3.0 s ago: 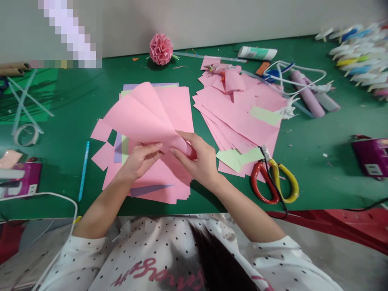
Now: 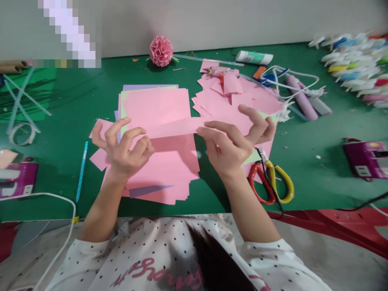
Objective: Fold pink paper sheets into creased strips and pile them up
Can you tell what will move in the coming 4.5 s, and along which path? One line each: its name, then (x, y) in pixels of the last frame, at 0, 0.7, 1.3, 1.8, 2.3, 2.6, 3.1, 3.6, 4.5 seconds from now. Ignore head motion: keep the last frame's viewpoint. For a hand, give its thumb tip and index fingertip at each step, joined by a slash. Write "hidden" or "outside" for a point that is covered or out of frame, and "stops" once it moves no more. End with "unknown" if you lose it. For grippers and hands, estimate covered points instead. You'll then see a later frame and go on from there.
creased pink paper sheet: (159, 129) (169, 136) (170, 141) (140, 129) (159, 133) (169, 140) (167, 135) (169, 143) (173, 115)
left hand: (144, 141)/(146, 147) (160, 145)/(167, 144) (164, 147)/(171, 147) (132, 131)/(137, 131) (148, 138)/(155, 136) (165, 146)/(171, 147) (157, 142)/(161, 144) (161, 149)/(166, 151) (153, 141)/(150, 130)
right hand: (206, 130)/(196, 133) (185, 138)/(181, 142) (178, 143)/(178, 147) (216, 123)/(215, 122) (178, 143)/(175, 139) (177, 144)/(173, 144) (191, 135)/(190, 139) (176, 144)/(173, 146) (205, 123)/(203, 128)

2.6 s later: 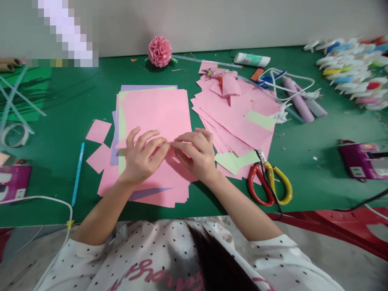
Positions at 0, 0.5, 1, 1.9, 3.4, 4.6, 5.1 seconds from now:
creased pink paper sheet: (169, 141) (166, 137) (168, 145) (172, 117) (179, 128) (170, 154) (171, 167)
left hand: (164, 148)/(171, 149) (156, 143)/(160, 145) (160, 151)/(165, 153) (152, 143)/(148, 132) (174, 158)/(171, 129) (156, 145)/(155, 132) (167, 151)/(169, 136)
right hand: (176, 146)/(172, 146) (191, 136)/(189, 141) (176, 146)/(173, 148) (205, 124)/(202, 130) (175, 148)/(173, 153) (193, 129)/(196, 139) (185, 134)/(190, 143)

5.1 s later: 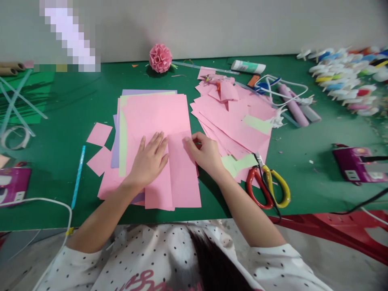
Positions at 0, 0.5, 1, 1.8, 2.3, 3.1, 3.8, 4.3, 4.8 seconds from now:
creased pink paper sheet: (171, 170) (171, 171) (171, 171) (169, 155) (167, 151) (165, 146) (165, 142) (164, 137) (162, 131)
left hand: (167, 153)/(169, 139) (167, 153)/(166, 134) (166, 152)/(166, 135) (165, 150)/(166, 136) (164, 149)/(163, 134) (163, 150)/(162, 132) (161, 153)/(162, 135) (160, 146)/(157, 128) (161, 151)/(161, 136)

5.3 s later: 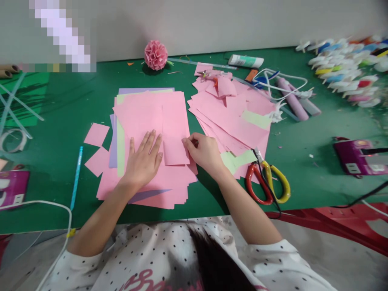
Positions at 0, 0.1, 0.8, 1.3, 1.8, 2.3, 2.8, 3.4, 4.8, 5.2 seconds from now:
creased pink paper sheet: (159, 129) (159, 129) (157, 125) (158, 123) (159, 123) (159, 124) (158, 121) (138, 121) (160, 132) (163, 134)
pink paper strip: hidden hidden hidden hidden hidden hidden hidden (168, 127) (226, 117) (226, 117)
left hand: (160, 151)/(161, 135) (160, 151)/(160, 135) (158, 146)/(160, 134) (165, 153)/(162, 134) (166, 155)/(161, 133) (165, 156)/(160, 135) (163, 149)/(160, 135) (172, 161)/(169, 151) (156, 143)/(156, 140) (152, 139)/(152, 146)
right hand: (184, 138)/(189, 147) (185, 139)/(189, 147) (180, 143)/(187, 155) (185, 141)/(190, 150) (184, 141)/(190, 152) (186, 143)/(191, 149) (185, 139)/(188, 140) (175, 143)/(172, 143) (220, 123)/(216, 119) (178, 148)/(180, 127)

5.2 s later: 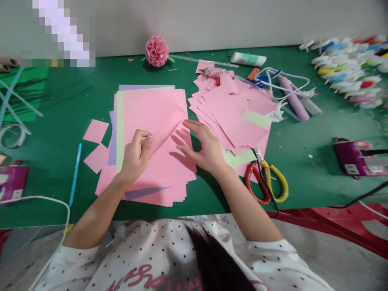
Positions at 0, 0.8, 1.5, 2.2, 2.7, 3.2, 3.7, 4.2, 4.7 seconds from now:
creased pink paper sheet: (162, 131) (161, 152) (183, 151) (176, 168) (182, 171) (183, 172) (183, 174) stops
left hand: (151, 137)/(151, 143) (149, 135)/(153, 143) (175, 164)/(164, 162) (167, 147)/(160, 157) (165, 141)/(161, 150) (165, 142)/(160, 150) (162, 141)/(159, 147) stops
right hand: (177, 146)/(180, 124) (165, 164)/(170, 127) (186, 129)/(178, 135) (175, 141)/(172, 144) (176, 142)/(173, 146) (176, 144)/(173, 147) (174, 145)/(171, 148) stops

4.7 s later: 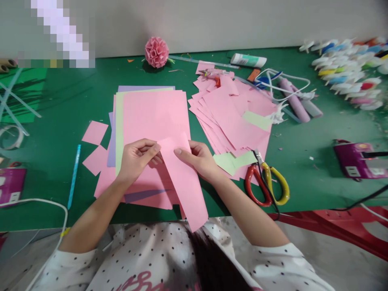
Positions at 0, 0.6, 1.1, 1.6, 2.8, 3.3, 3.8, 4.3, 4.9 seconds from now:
creased pink paper sheet: (183, 179) (183, 187) (177, 185) (178, 179) (175, 168) (177, 164) (181, 160) (175, 156) (174, 154)
left hand: (162, 146)/(160, 150) (163, 147)/(159, 152) (160, 148)/(155, 154) (155, 143)/(153, 148) (159, 144)/(154, 153) (158, 143)/(155, 152) (167, 150)/(164, 160) (159, 145)/(157, 154) (167, 151)/(162, 162)
right hand: (174, 150)/(171, 153) (180, 142)/(180, 149) (182, 140)/(184, 148) (176, 144)/(181, 153) (178, 141)/(179, 151) (177, 142)/(181, 150) (179, 140)/(184, 147) (180, 142)/(185, 153) (180, 140)/(186, 152)

